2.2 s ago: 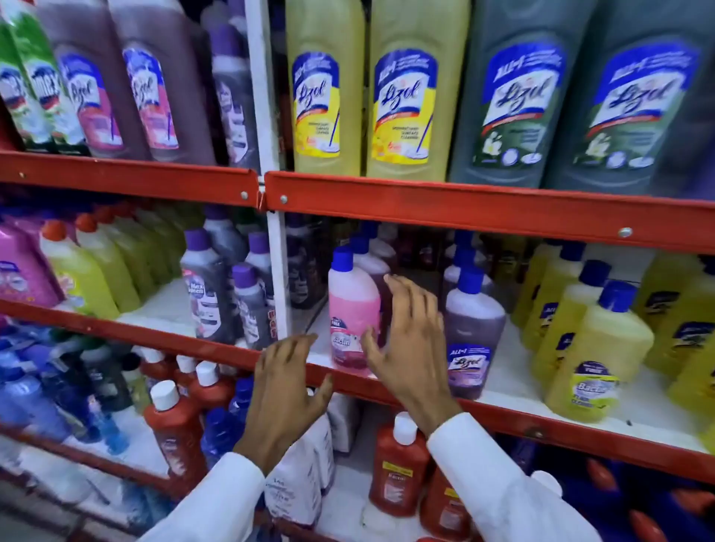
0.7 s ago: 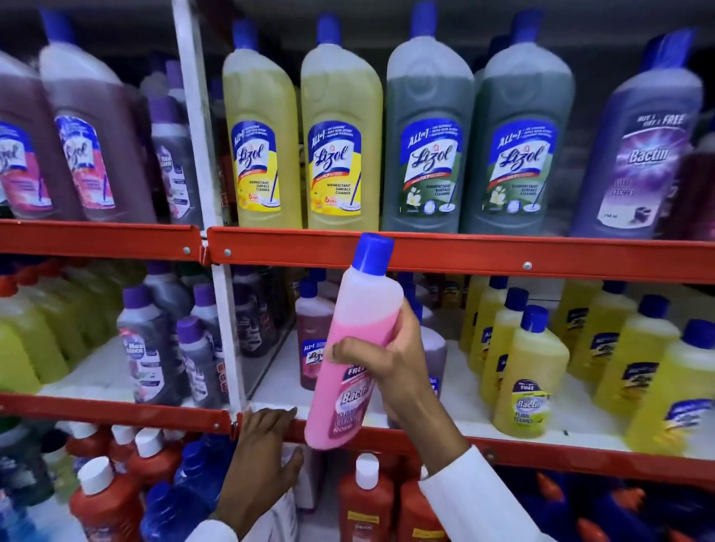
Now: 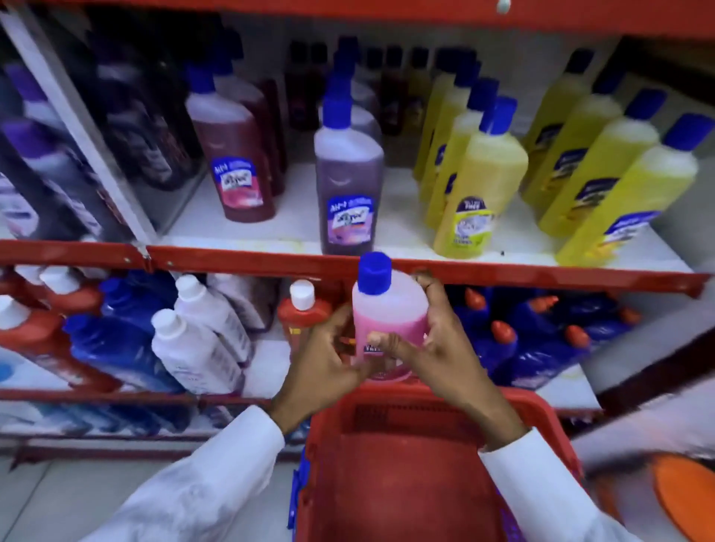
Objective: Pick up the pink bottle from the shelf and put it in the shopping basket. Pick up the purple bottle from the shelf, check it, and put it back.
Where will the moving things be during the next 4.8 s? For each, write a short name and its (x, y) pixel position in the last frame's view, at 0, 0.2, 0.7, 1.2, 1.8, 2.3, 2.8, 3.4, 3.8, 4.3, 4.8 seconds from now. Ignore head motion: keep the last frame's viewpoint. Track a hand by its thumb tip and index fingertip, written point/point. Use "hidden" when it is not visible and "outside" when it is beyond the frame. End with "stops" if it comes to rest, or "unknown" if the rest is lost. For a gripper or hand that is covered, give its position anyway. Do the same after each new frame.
pink Bactin bottle: (388, 322) (402, 385) (383, 426) stops
purple Lizol bottle: (349, 184) (349, 184) (349, 184) (349, 184) (346, 180) (392, 175) (427, 177) (377, 167) (346, 182) stops
left hand: (394, 358)/(381, 314) (402, 409)/(394, 370) (371, 438)/(373, 420) (354, 368)/(361, 346) (315, 281)/(301, 248) (308, 285)/(306, 257) (309, 288)/(306, 256) (309, 287)/(307, 254) (307, 288)/(307, 252) (325, 286)/(316, 251) (418, 292)/(419, 253)
right hand: (366, 336)/(397, 281) (391, 406)/(400, 356) (375, 437)/(378, 421) (395, 372)/(379, 355) (303, 187)/(377, 155) (400, 185)/(379, 122) (447, 181)/(416, 105) (328, 143)/(409, 118) (299, 164)/(373, 144) (344, 191)/(402, 161) (445, 193)/(509, 172)

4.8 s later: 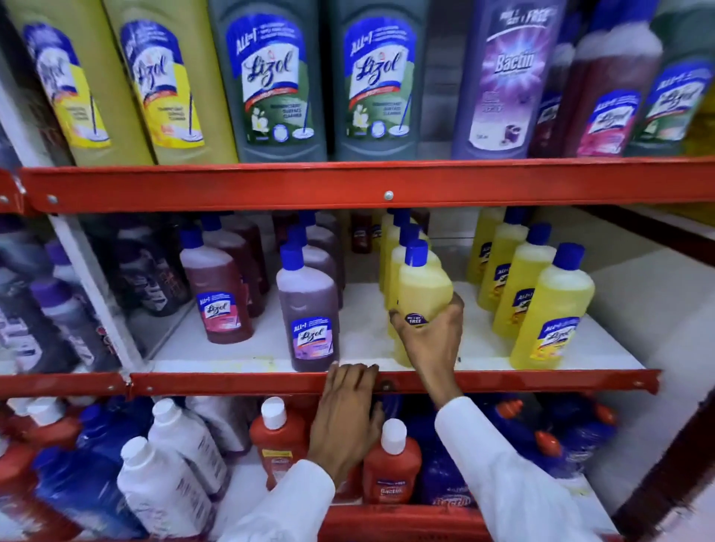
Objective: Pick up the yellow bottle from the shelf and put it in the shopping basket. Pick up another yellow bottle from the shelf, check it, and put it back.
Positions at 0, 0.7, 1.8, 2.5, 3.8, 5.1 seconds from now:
yellow Bactin bottle: (422, 305) (471, 319) (445, 512) outside hidden hidden
yellow Lizol bottle: (553, 312) (553, 312) (553, 312) (553, 312) (591, 300) (560, 301)
left hand: (377, 406)/(376, 367) (380, 410)/(380, 374) outside/(442, 529) outside (455, 415)/(457, 364) (454, 410)/(454, 363)
right hand: (390, 313)/(443, 292) (492, 302)/(434, 266) (430, 538)/(442, 476) outside (561, 318)/(574, 292) (522, 304)/(579, 288)

